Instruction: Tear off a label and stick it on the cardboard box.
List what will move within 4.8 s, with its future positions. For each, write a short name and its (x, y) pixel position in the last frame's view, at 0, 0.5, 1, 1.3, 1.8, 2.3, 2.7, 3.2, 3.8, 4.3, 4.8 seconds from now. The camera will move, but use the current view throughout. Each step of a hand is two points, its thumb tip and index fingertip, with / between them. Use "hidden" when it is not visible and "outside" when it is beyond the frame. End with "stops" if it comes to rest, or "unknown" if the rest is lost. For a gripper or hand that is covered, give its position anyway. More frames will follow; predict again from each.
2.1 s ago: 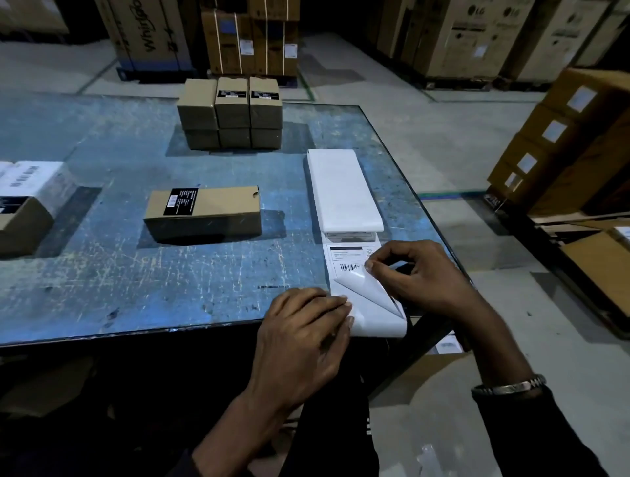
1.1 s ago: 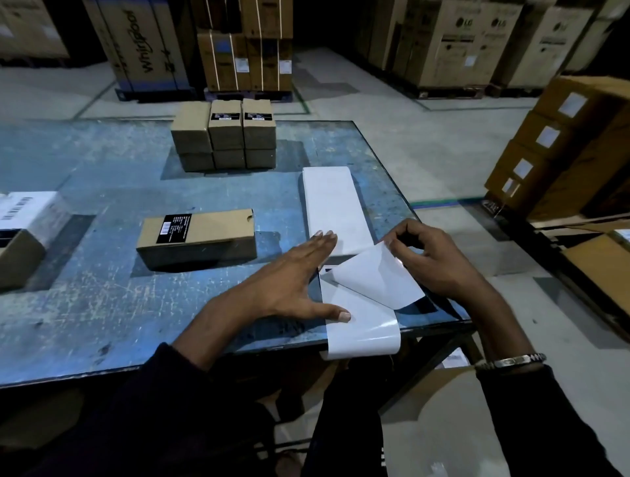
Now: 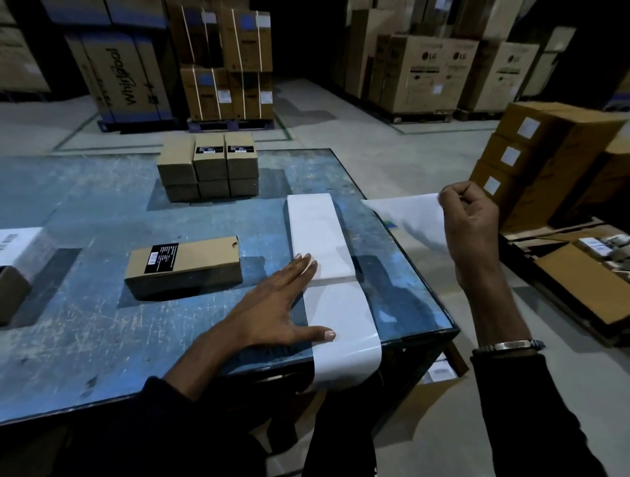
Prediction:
white shipping label with barcode: (415, 216) (353, 242) (245, 248) (198, 240) (197, 246) (206, 255) (204, 257) (204, 260) stops
left hand: (332, 331)/(315, 257) (275, 237)/(293, 265) (195, 227)/(206, 235) (152, 212)/(168, 219) (169, 217)/(170, 223) (182, 228)/(185, 233) (181, 228)/(184, 233) (183, 229)/(185, 234) stops
right hand: (444, 192)/(442, 200) (364, 214)/(365, 220) (263, 268)/(265, 228) (235, 264)/(244, 267) (224, 275)/(221, 294) (233, 280)/(221, 298) (229, 282)/(215, 297) (228, 284)/(213, 298) (234, 282)/(220, 298) stops

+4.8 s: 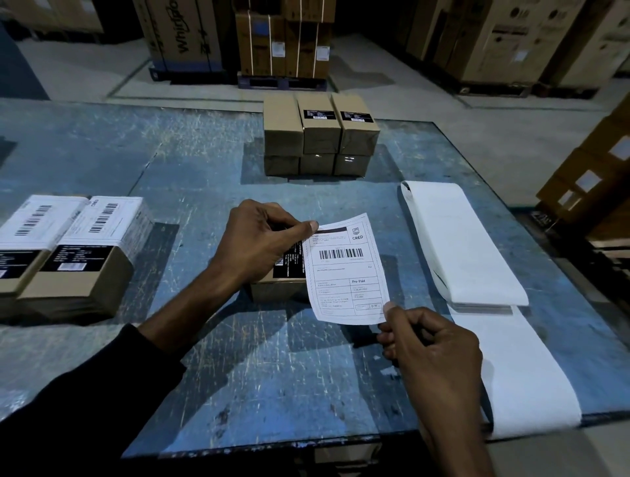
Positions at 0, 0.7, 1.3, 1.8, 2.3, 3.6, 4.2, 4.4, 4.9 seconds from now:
white shipping label with barcode: (345, 269) (348, 267) (337, 267) (348, 250) (341, 268) (333, 263) (329, 259) (326, 258) (342, 268)
small cardboard box with black sticker: (301, 275) (301, 275) (306, 272) (305, 272) (308, 269) (307, 269) (306, 270) (306, 269) (314, 272)
left hand: (313, 223)/(307, 229) (317, 219)/(300, 244) (282, 219)/(269, 260) (283, 216)/(276, 253) (282, 214)/(285, 248) (280, 221)/(275, 255) (272, 212)/(286, 243) (272, 212)/(286, 245) (299, 312)/(292, 216)
right hand: (387, 303)/(379, 324) (433, 263)/(422, 279) (343, 277)/(359, 227) (276, 279)/(294, 228) (354, 256)/(389, 226) (316, 268)/(357, 225) (281, 272)/(328, 227) (305, 276)/(331, 227) (367, 206)/(347, 233)

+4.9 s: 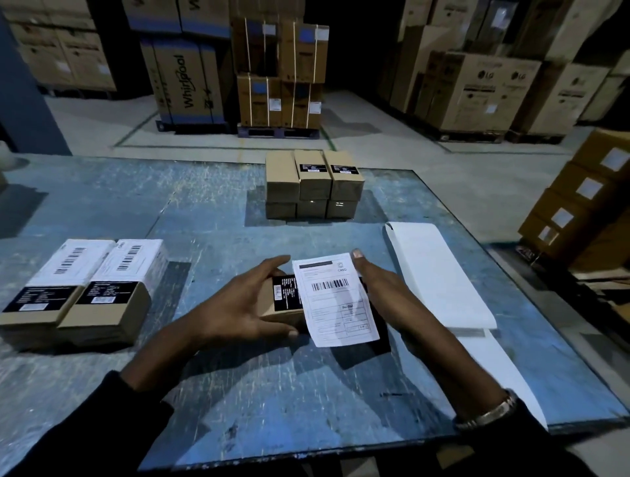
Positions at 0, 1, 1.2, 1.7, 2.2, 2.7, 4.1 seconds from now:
white shipping label with barcode: (335, 298) (316, 233) (309, 233) (309, 235) (305, 247) (305, 247) (301, 251)
small cardboard box with black sticker: (310, 303) (294, 216) (285, 215) (288, 216) (283, 226) (285, 225) (278, 226)
left hand: (298, 336)/(291, 254) (292, 209)/(258, 182) (292, 206)/(249, 188) (294, 211)/(247, 193) (276, 213)/(236, 201) (295, 210)/(242, 205) (272, 207)/(233, 198)
right hand: (353, 245)/(338, 267) (314, 214)/(319, 190) (310, 203)/(316, 177) (312, 208)/(323, 177) (324, 207)/(315, 192) (304, 208)/(313, 192) (326, 210)/(309, 207)

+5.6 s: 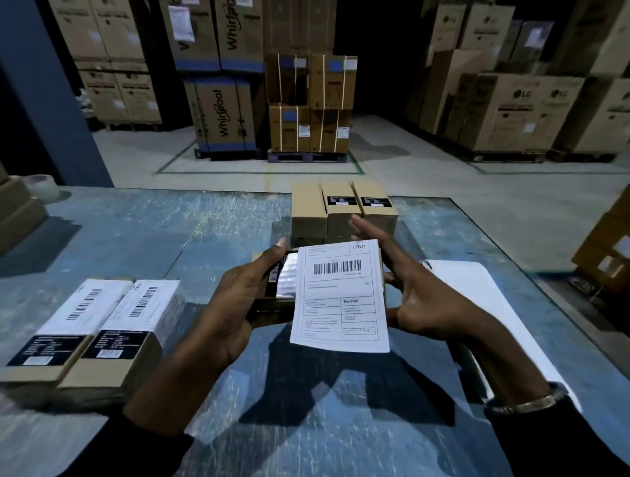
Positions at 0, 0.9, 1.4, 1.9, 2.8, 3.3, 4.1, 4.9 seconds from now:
white shipping label with barcode: (340, 293) (366, 231) (359, 268) (338, 253) (344, 293) (350, 298) (348, 311) (347, 310)
small cardboard box with black sticker: (321, 286) (332, 252) (331, 275) (332, 293) (322, 320) (326, 323) (326, 330) (328, 324)
left hand: (285, 245)/(297, 261) (320, 290)/(288, 211) (309, 283)/(305, 242) (315, 332)/(307, 292) (308, 336)/(318, 288) (312, 341)/(321, 289) (315, 348)/(328, 295) (316, 339)/(327, 299)
right hand: (357, 319)/(354, 223) (364, 267)/(385, 204) (357, 319)/(372, 237) (358, 317)/(355, 254) (360, 333)/(343, 279) (366, 340)/(347, 289) (367, 350)/(344, 297) (363, 345)/(342, 286)

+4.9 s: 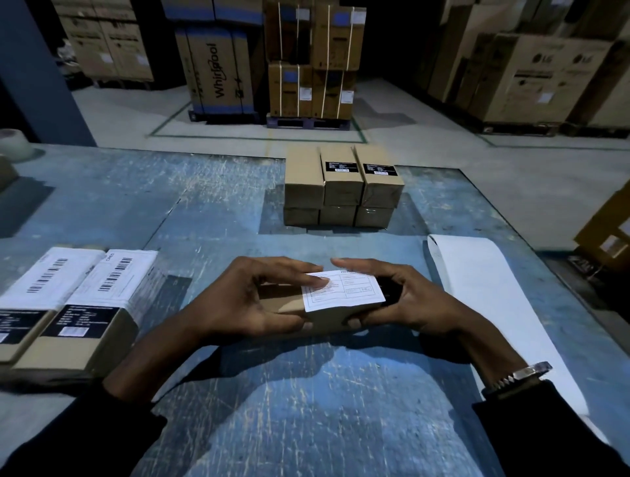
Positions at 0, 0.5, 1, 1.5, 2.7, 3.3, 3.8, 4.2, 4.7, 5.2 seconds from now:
left hand: (306, 320)/(320, 277) (303, 316)/(307, 267) (308, 324)/(313, 239) (310, 310)/(316, 257) (325, 266)/(306, 269) (324, 281)/(317, 269) (324, 286)/(318, 266) (319, 298)/(320, 267) (318, 308)/(320, 268) (313, 318)/(320, 267)
right hand: (358, 328)/(337, 262) (351, 321)/(333, 283) (345, 312)/(323, 272) (346, 315)/(326, 254) (354, 297)/(341, 240) (355, 280)/(340, 266) (353, 273)/(340, 271) (343, 294)/(339, 277) (343, 309)/(340, 277) (357, 331)/(338, 279)

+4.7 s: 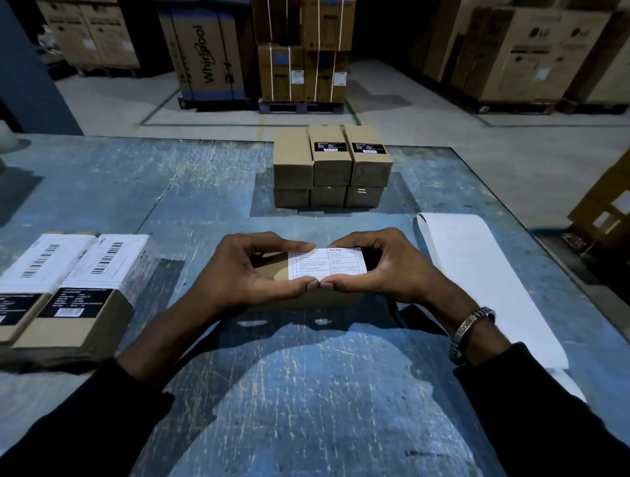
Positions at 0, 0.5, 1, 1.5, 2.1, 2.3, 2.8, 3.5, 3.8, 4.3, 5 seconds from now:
white shipping label with barcode: (327, 265) (328, 265) (329, 266) (329, 265) (330, 266) (330, 266) (323, 229) (323, 237) (325, 239) (329, 249) (328, 245)
small cardboard box with black sticker: (306, 279) (308, 279) (306, 283) (308, 281) (309, 282) (308, 281) (306, 250) (308, 244) (310, 246) (314, 254) (314, 252)
left hand: (307, 283)/(309, 245) (303, 293)/(309, 244) (300, 269)/(310, 247) (293, 286)/(310, 244) (299, 286)/(306, 244) (299, 286)/(307, 251) (302, 266)/(296, 224) (304, 271)/(290, 227) (307, 272)/(293, 229) (309, 277)/(299, 233) (308, 275)/(299, 232)
right hand: (332, 284)/(329, 254) (346, 304)/(327, 257) (319, 287)/(324, 259) (342, 286)/(325, 245) (350, 295)/(328, 251) (353, 295)/(331, 252) (359, 226)/(340, 207) (355, 211)/(336, 193) (356, 202)/(339, 194) (357, 213)/(341, 214) (368, 206)/(346, 225)

